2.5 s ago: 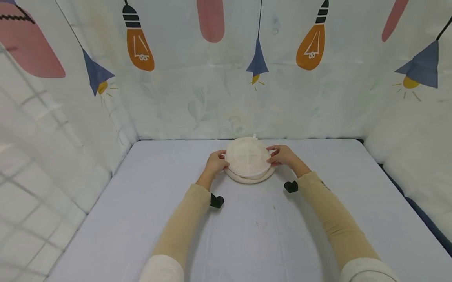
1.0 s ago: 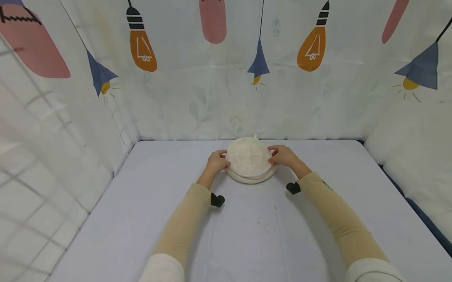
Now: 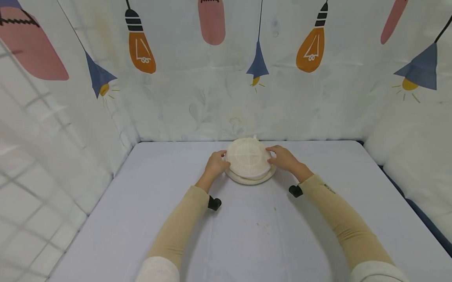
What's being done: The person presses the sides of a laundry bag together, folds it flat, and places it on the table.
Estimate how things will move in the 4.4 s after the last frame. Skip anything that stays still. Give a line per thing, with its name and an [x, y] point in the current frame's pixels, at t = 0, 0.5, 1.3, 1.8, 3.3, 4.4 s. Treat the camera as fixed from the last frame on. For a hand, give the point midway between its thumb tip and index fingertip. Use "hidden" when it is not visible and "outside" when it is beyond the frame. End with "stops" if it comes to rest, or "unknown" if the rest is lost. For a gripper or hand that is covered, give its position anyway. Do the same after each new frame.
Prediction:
left hand: [220, 158] [222, 155] [236, 157] [237, 160] [236, 163] [237, 164]
right hand: [262, 155] [259, 153] [247, 156] [244, 159] [244, 164] [244, 165]

